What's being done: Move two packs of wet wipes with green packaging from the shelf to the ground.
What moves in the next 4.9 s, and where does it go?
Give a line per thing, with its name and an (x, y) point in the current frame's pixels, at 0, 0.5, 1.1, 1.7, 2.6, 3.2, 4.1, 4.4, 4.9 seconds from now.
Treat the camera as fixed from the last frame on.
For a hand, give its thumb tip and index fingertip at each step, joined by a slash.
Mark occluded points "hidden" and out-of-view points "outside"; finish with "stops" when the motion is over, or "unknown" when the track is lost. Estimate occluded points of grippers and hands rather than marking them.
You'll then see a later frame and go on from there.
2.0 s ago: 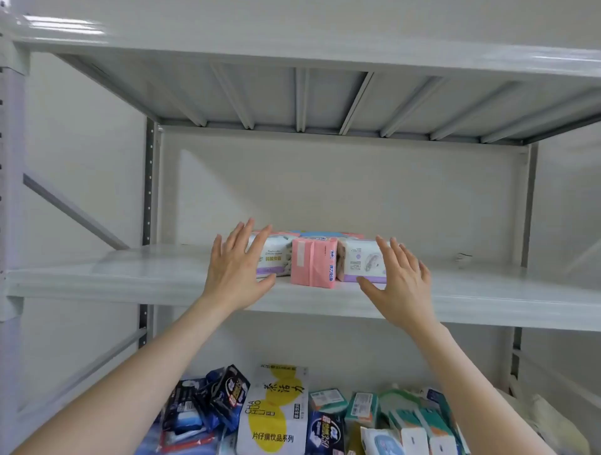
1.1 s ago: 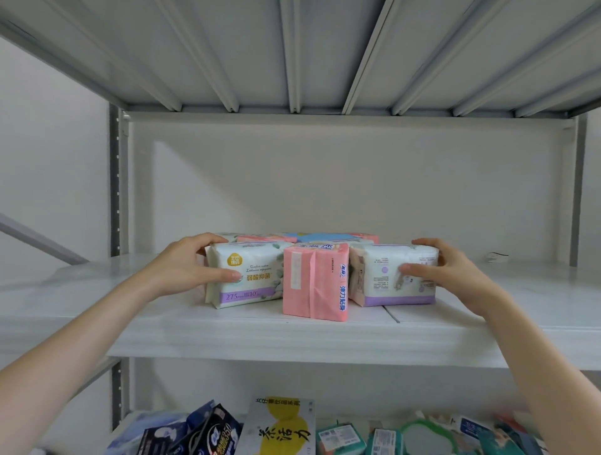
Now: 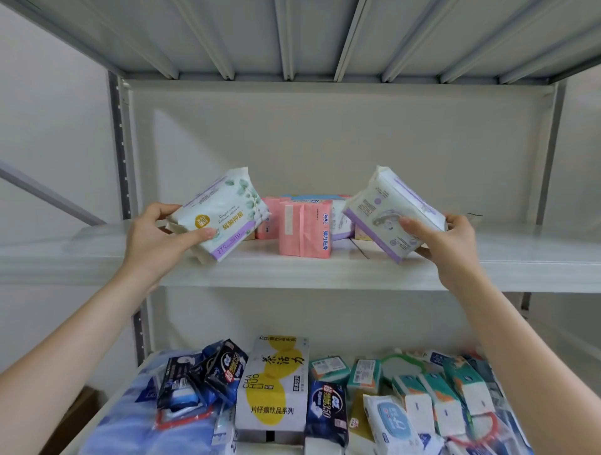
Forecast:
white-green wipes pack with purple stripe: (221, 215) (237, 299) outside outside outside outside outside outside outside
white-green wipes pack with purple stripe: (394, 214) (436, 270) outside outside outside outside outside outside outside
left hand: (217, 229)/(189, 209) (224, 318)/(186, 277) outside outside outside outside outside outside outside
right hand: (401, 220)/(429, 215) (443, 281)/(465, 268) outside unknown

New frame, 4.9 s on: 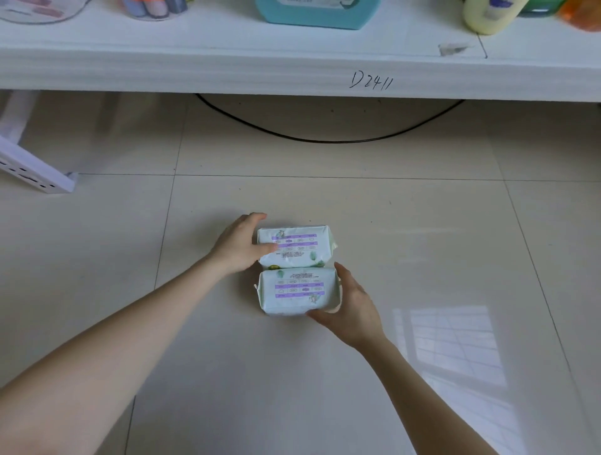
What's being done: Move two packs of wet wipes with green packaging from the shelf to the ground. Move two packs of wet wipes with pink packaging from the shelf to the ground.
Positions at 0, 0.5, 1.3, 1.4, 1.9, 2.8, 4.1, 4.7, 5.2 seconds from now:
left hand: (274, 244)/(264, 214) (231, 289)/(223, 241) unknown
right hand: (306, 310)/(330, 264) (359, 316)/(373, 247) unknown

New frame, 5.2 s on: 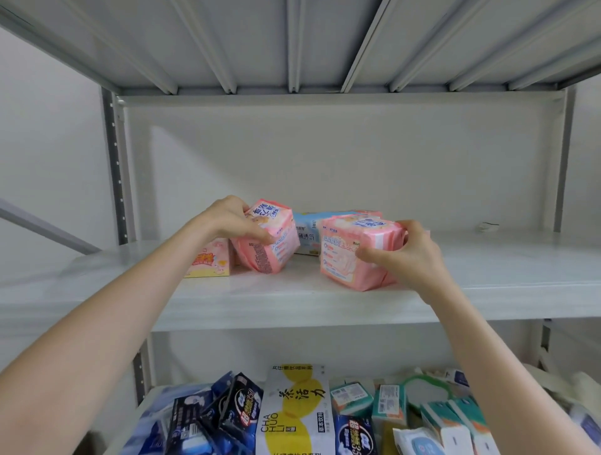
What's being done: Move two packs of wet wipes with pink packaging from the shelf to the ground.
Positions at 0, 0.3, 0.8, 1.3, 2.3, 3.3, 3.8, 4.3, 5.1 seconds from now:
pink wipes pack: (361, 251) (377, 244) (449, 313) outside outside outside outside outside outside
pink wipes pack: (266, 236) (270, 228) (298, 290) outside outside outside outside outside outside
left hand: (273, 239)/(254, 228) (271, 236)/(257, 216) (299, 319)/(272, 272) outside outside outside outside outside outside
right hand: (359, 248)/(385, 225) (376, 257)/(411, 234) (465, 351)/(487, 298) outside outside outside outside outside outside

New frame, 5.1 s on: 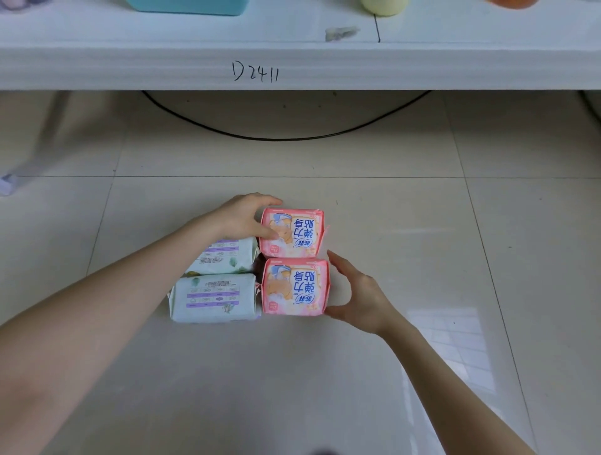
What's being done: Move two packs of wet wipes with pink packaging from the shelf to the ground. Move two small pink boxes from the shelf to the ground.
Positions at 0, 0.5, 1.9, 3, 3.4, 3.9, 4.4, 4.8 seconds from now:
left hand: (275, 236)/(280, 202) (228, 271)/(228, 217) unknown
right hand: (320, 309)/(320, 251) (366, 310)/(366, 239) unknown

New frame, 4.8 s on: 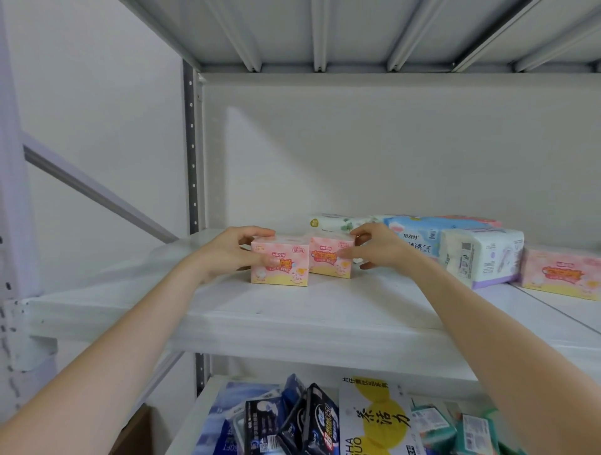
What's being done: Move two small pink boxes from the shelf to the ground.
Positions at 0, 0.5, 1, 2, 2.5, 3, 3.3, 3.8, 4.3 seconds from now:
small pink box: (280, 261) (305, 265) (400, 301) hidden hidden outside outside outside outside
small pink box: (331, 254) (360, 254) (474, 262) hidden hidden hidden outside outside outside
left hand: (276, 263)/(277, 234) (297, 267)/(288, 236) (378, 304)/(337, 256) unknown
right hand: (337, 254)/(348, 235) (367, 257)/(383, 238) (488, 273)/(499, 248) unknown

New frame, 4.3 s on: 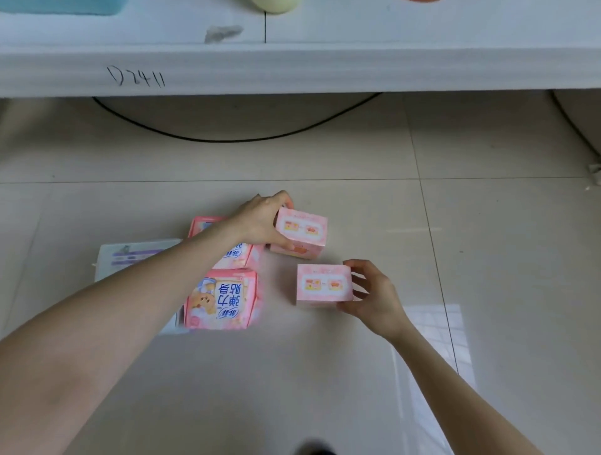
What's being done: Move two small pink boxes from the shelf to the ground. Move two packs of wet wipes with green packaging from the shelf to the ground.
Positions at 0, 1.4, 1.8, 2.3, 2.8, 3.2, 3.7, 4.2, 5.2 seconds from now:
small pink box: (324, 285) (295, 275) (295, 275) (295, 275) (295, 275) hidden hidden hidden hidden
left hand: (292, 248)/(290, 213) (281, 235)/(281, 200) (259, 279)/(260, 216) unknown
right hand: (338, 304)/(344, 268) (331, 294)/(344, 251) (358, 306)/(367, 238) unknown

